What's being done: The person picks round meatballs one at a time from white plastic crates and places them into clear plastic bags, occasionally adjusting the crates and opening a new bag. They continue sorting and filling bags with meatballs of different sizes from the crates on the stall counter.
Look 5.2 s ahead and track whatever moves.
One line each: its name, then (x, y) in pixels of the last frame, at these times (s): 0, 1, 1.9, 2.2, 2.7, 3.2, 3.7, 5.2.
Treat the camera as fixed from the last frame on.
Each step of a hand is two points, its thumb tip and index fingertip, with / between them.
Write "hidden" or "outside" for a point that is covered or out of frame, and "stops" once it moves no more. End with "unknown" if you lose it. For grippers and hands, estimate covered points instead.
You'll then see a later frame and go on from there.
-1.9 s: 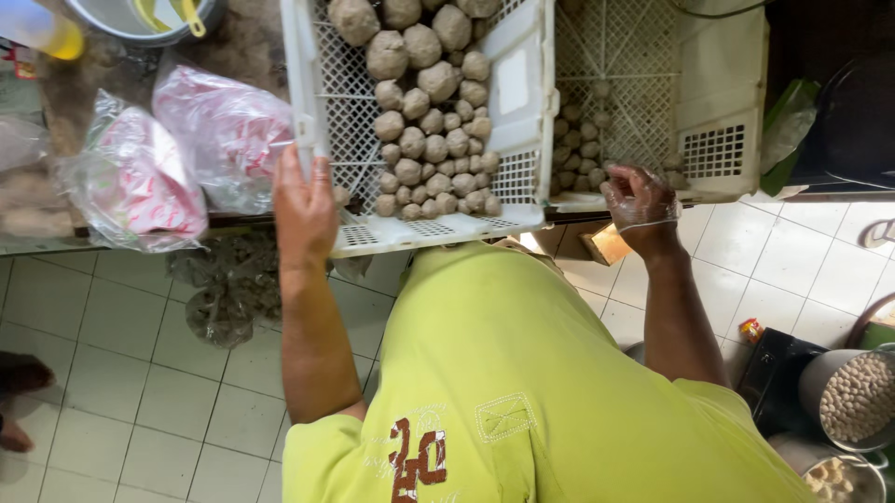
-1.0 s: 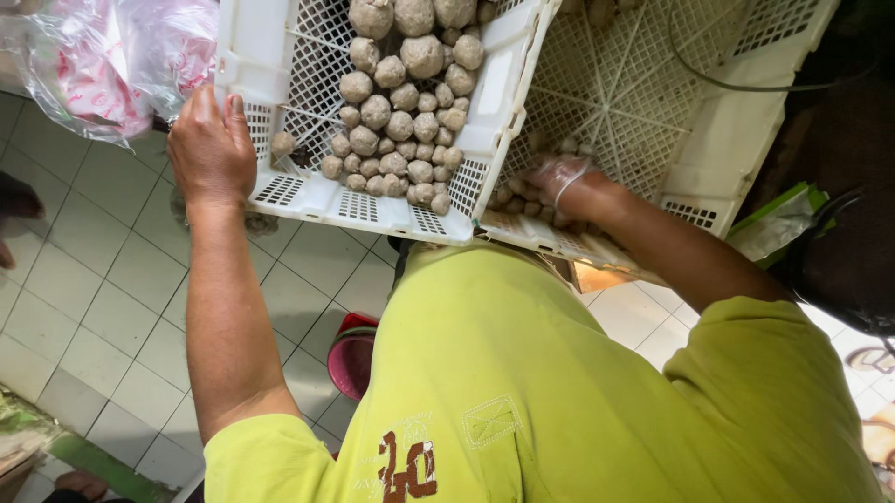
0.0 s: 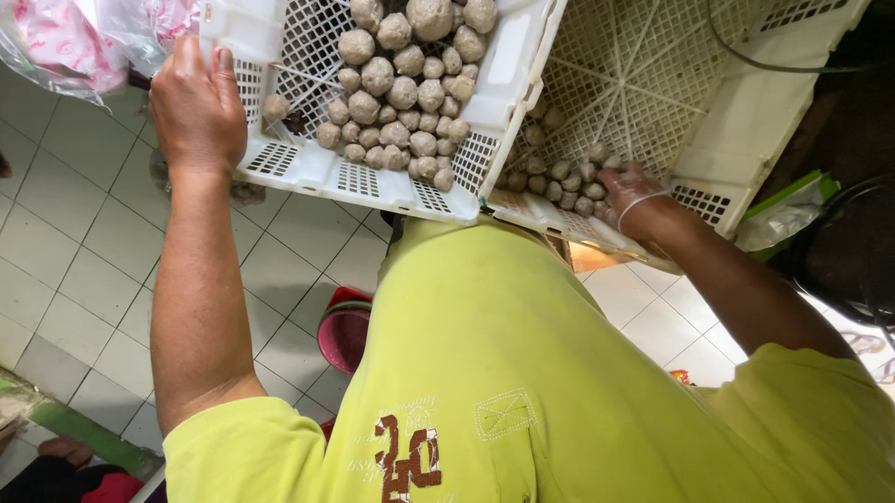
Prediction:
white plastic crate: (378, 84) (395, 62) (405, 54) (415, 45) (408, 65) (385, 81) (398, 51) (367, 71)
left hand: (221, 51)/(210, 67) (470, 195)/(443, 176) (370, 118)/(351, 108) (381, 113)/(355, 108) (378, 113)/(353, 102) (354, 117)/(331, 107) (352, 108)/(330, 99) (328, 103)/(309, 96)
right hand: (594, 213)/(597, 175) (535, 164)/(525, 129) (641, 170)/(618, 149) (612, 102)/(618, 82) (622, 136)/(632, 92) (618, 196)/(644, 146) (622, 205)/(647, 153) (628, 192)/(654, 172)

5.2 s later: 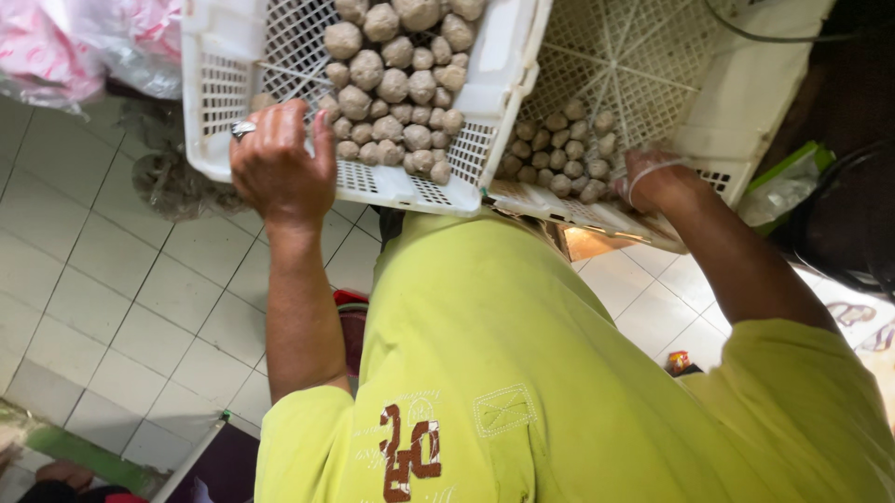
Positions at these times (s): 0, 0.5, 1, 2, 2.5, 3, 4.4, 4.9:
white plastic crate: (357, 81) (372, 83) (379, 69) (383, 11) (392, 2) (397, 8) outside outside
left hand: (320, 114)/(301, 109) (334, 108)/(312, 102) (340, 111)/(315, 116) (349, 102)/(332, 114) (349, 104)/(327, 115) stops
right hand: (611, 180)/(633, 159) (608, 197)/(626, 172) (596, 174)/(607, 160) outside outside outside outside outside

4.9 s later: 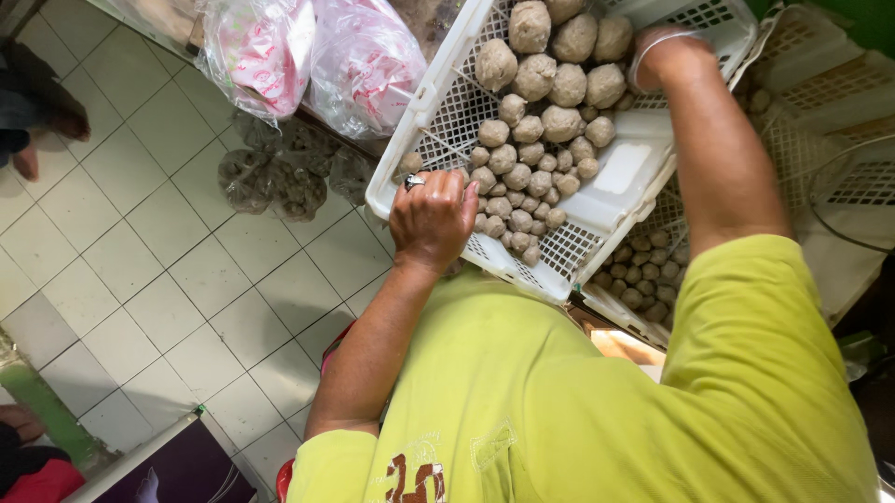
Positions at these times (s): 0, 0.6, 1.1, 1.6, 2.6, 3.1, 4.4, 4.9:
white plastic crate: (550, 126) (552, 126) (550, 124) (550, 129) (544, 144) (547, 134) (534, 130) (527, 143)
left hand: (477, 187)/(457, 191) (480, 187)/(460, 189) (480, 183)/(459, 187) (482, 182)/(461, 183) (480, 177)/(457, 179) (497, 189)/(476, 184) (475, 193)/(460, 181) (471, 190)/(452, 176)
right hand: (642, 76)/(646, 60) (658, 81)/(623, 56) (641, 88)/(624, 73) (628, 116)/(626, 91) (581, 143)/(568, 113) (572, 141)/(565, 135) (665, 265)/(689, 258) (632, 277)/(638, 249)

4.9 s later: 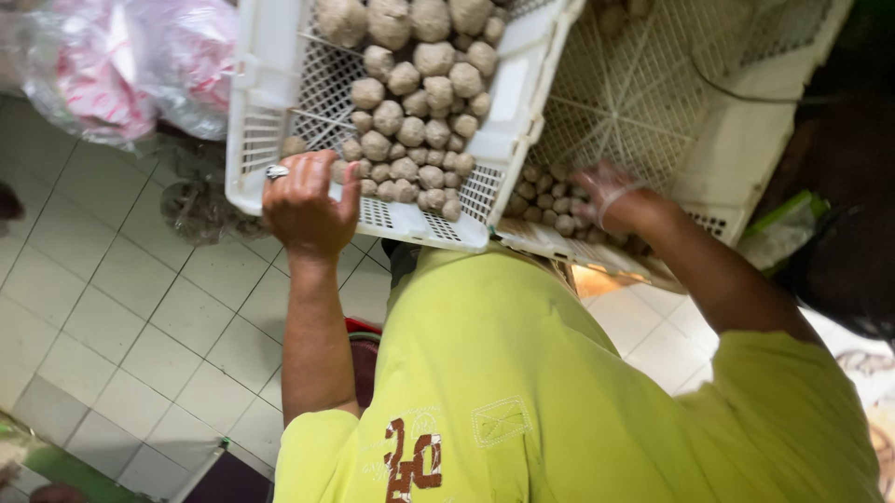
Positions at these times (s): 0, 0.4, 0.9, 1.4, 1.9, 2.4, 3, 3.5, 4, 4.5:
white plastic crate: (392, 98) (395, 88) (392, 72) (387, 51) (403, 33) (402, 56) (404, 86) (403, 55) (410, 59) (405, 68)
large meatball: (340, 18) (340, 18) (340, 18) (340, 18) outside outside stops
left hand: (356, 164)/(331, 156) (363, 163)/(344, 157) (314, 134)/(300, 123) (345, 169)/(344, 146) (362, 168)/(349, 151) (369, 184)/(354, 169) (379, 189)/(357, 184) (374, 176)/(350, 164) stops
right hand: (571, 206)/(573, 175) (591, 219)/(602, 190) (594, 190)/(619, 165) (396, 88)/(399, 64) (361, 26)/outside (421, 156)/(422, 134) (494, 172)/(508, 158) (521, 29)/(516, 31) (516, 40)/(511, 31) (471, 73)/(476, 56)

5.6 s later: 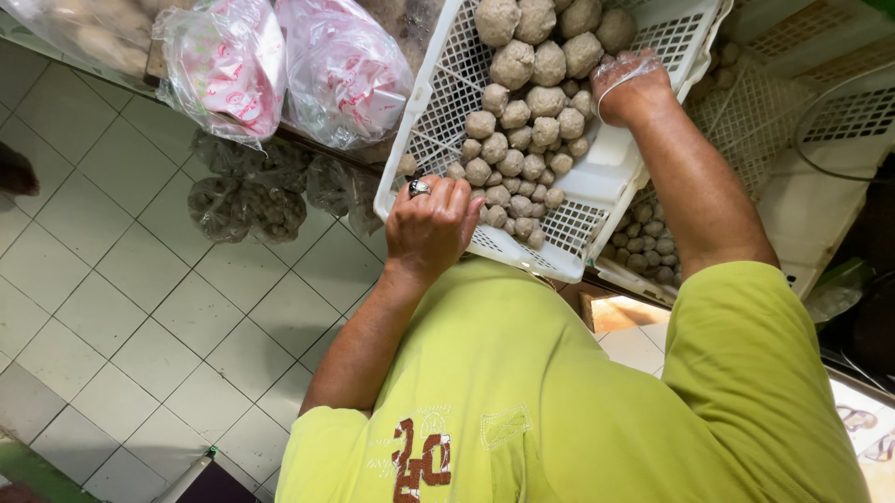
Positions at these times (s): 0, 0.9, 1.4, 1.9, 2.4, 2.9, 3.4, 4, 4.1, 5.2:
right hand: (607, 86)/(604, 81) (598, 101)/(582, 84) (602, 86)/(583, 71) (591, 107)/(571, 92) (535, 148)/(525, 125) (593, 113)/(585, 110) (602, 88)/(598, 83) (590, 109)/(565, 99) (589, 114)/(561, 97) (536, 124)/(565, 105)

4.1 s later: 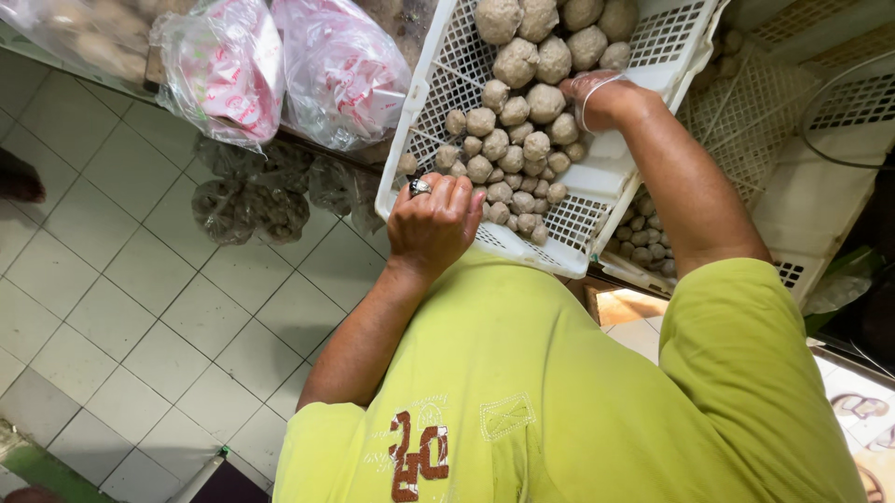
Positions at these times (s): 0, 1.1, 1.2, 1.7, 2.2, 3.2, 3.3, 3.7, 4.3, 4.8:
white plastic crate: (541, 109) (537, 114) (536, 115) (535, 119) (535, 121) (536, 117) (539, 111) (538, 115) (537, 130) (531, 139)
medium meatball: hidden hidden hidden hidden hidden (578, 88) (578, 86) (481, 58) (484, 65) (484, 65)
left hand: (479, 195)/(460, 192) (481, 199)/(462, 190) (481, 200)/(463, 191) (487, 200)/(467, 195) (486, 201)/(466, 196) (488, 202)/(467, 196) (488, 199)/(466, 194) (486, 200)/(466, 194) (478, 205)/(470, 192) (437, 164)/(438, 147)
right hand: (590, 106)/(561, 90) (536, 118)/(565, 98) (547, 108)/(578, 95) (545, 157)/(553, 124) (565, 112)/(571, 87) (553, 149)/(549, 130) (540, 139)/(544, 114) (514, 67)/(510, 44) (573, 161)/(572, 158) (515, 218)/(522, 191)

